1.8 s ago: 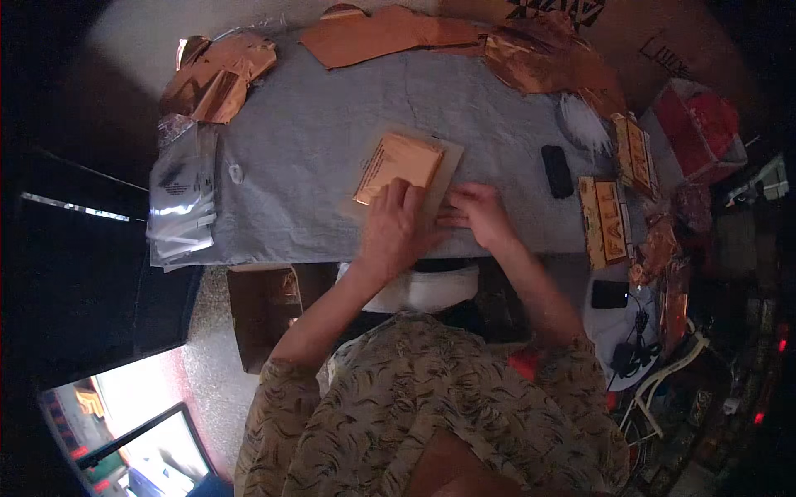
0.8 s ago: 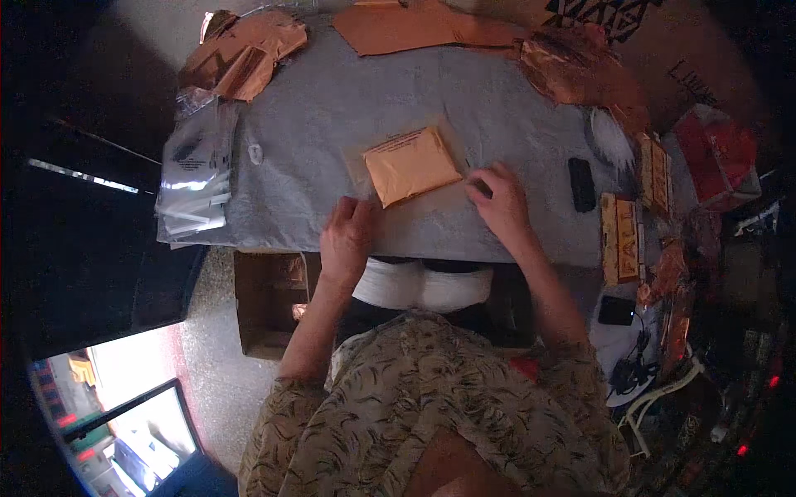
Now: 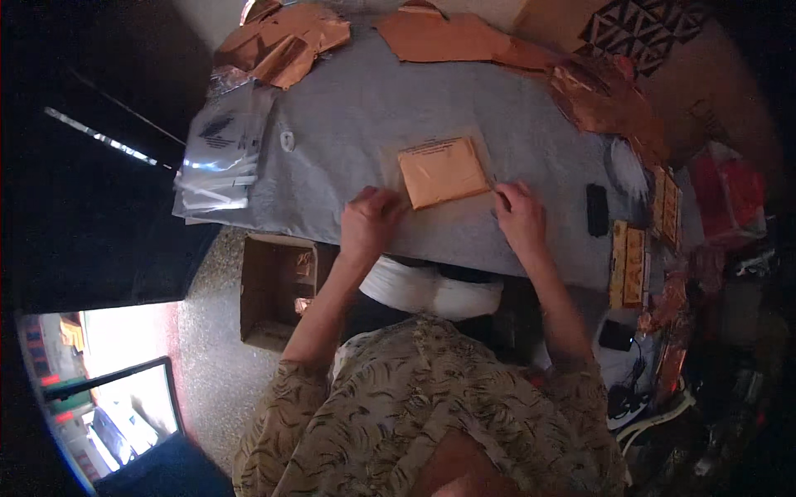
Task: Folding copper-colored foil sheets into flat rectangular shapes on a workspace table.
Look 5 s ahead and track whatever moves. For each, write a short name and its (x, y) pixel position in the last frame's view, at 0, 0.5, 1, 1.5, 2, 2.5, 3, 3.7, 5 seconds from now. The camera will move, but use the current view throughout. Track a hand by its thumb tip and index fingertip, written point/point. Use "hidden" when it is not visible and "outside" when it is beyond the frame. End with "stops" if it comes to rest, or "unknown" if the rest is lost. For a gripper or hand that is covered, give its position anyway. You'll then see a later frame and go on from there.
left hand: (398, 210)/(392, 197) (388, 209)/(391, 199) (388, 195)/(385, 191) (393, 206)/(390, 191) (390, 206)/(391, 199) (391, 208)/(393, 203) (392, 208)/(393, 201) (397, 212)/(397, 204) (415, 230)/(422, 228)
right hand: (499, 194)/(502, 187) (496, 193)/(502, 177) (496, 204)/(498, 184) (497, 203)/(493, 195) (497, 211)/(489, 201) (495, 205)/(488, 203) (495, 210)/(488, 204) (493, 204)/(487, 205) (468, 210)/(461, 199)

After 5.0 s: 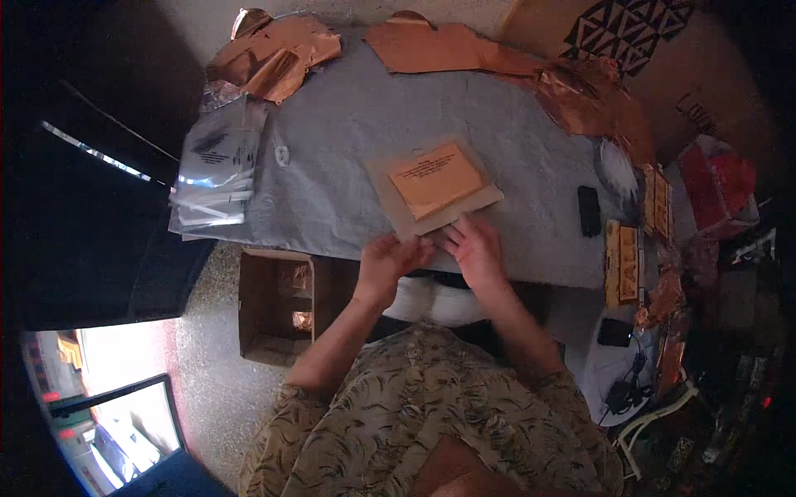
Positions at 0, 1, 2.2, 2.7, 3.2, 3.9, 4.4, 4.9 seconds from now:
clear bag with folded copper foil: (434, 184) (456, 223) (459, 233) (463, 234) (462, 219) (452, 204) (445, 194) (439, 179)
left hand: (413, 240)/(419, 237) (393, 200)/(400, 185) (408, 249)/(410, 185) (406, 257)/(413, 186) (400, 254)/(410, 184) (399, 234)/(397, 164) (400, 226)/(386, 161) (404, 218)/(401, 191)
right hand: (464, 218)/(456, 207) (515, 246)/(496, 232) (518, 252)/(504, 244) (519, 251)/(509, 239) (514, 235)/(507, 227) (502, 219)/(496, 211) (495, 204)/(490, 198) (499, 177)/(490, 166)

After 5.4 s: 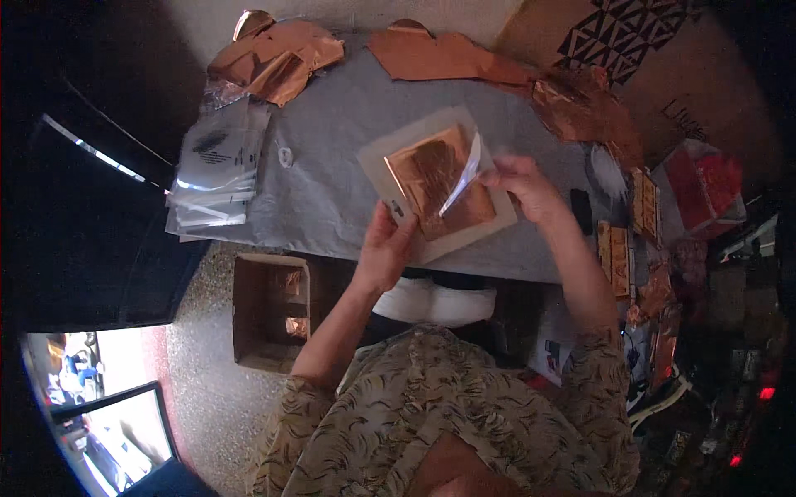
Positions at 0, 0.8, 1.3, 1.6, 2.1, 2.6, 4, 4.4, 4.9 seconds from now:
clear bag with folded copper foil: (438, 181) (418, 183) (440, 213) (446, 227) (450, 236) (457, 241) (471, 233) (469, 224) (437, 205)
left hand: (412, 216)/(404, 186) (402, 218)/(394, 193) (368, 167)/(385, 155) (392, 170)/(409, 168) (417, 172)/(431, 172) (439, 184)/(449, 181) (447, 163)/(458, 161) (436, 159)/(451, 161) (402, 148)/(409, 139)
right hand: (487, 173)/(480, 163) (501, 153)/(485, 152) (501, 172)/(488, 169) (503, 178)/(491, 178) (499, 185)/(499, 179) (452, 185)/(454, 175) (467, 162)/(475, 162) (549, 137)/(544, 133) (534, 340)/(535, 331)

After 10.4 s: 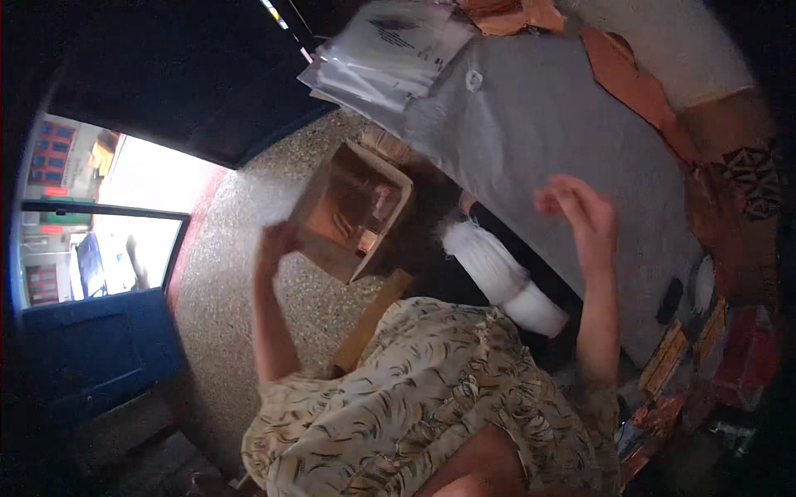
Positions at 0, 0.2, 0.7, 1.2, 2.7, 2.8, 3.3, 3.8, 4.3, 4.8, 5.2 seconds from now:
clear bag with folded copper foil: (338, 209) (340, 233) (373, 217) hidden hidden hidden hidden hidden hidden hidden hidden
copper foil sheet with triangular hole: (726, 230) (726, 230) (726, 230) (726, 230) (726, 215) (729, 227) (745, 231) (757, 213) hidden (656, 142) (623, 198)
left hand: (295, 225)/(299, 236) (326, 239)/(322, 242) (317, 191)/(313, 186) (597, 100)/(604, 99) (697, 183)/(690, 176) (698, 201)/(692, 193) (728, 198)/(720, 203) (756, 206)/(753, 210) unknown
right hand: (561, 189)/(550, 181) (600, 241)/(588, 233) (581, 272)/(576, 266) (596, 210)/(603, 195) (703, 217)/(703, 220) (716, 232)/(715, 235) (730, 246)/(730, 247) (695, 194)/(708, 189) (696, 195)/(707, 185) (660, 204)/(630, 193) (626, 222)/(620, 223)

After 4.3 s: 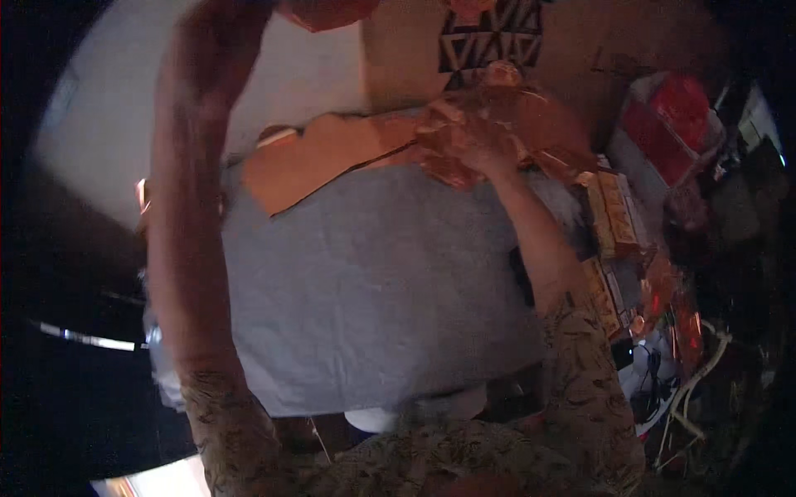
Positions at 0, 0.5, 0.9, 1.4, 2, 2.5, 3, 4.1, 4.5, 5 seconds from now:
copper foil sheet with triangular hole: (336, 10) (278, 279) (330, 328) (331, 316) (335, 316) (319, 317) (299, 321) stops
left hand: outside (332, 328)/(328, 308) (305, 344)/(290, 341) (303, 293)/(284, 271) (303, 294)/(283, 263) (320, 311)/(291, 278) (292, 271)/(261, 254) (178, 255)/(182, 262) (177, 246)/(182, 248) (166, 245)/(176, 249)
right hand: (445, 147)/(446, 122) (388, 253)/(369, 269) (391, 296)/(393, 295) (363, 336)/(354, 296) (380, 342)/(363, 304) (370, 350)/(352, 308) (356, 368)/(337, 328) (200, 269)/(183, 250) (190, 264)/(184, 250) (192, 240)/(201, 236)

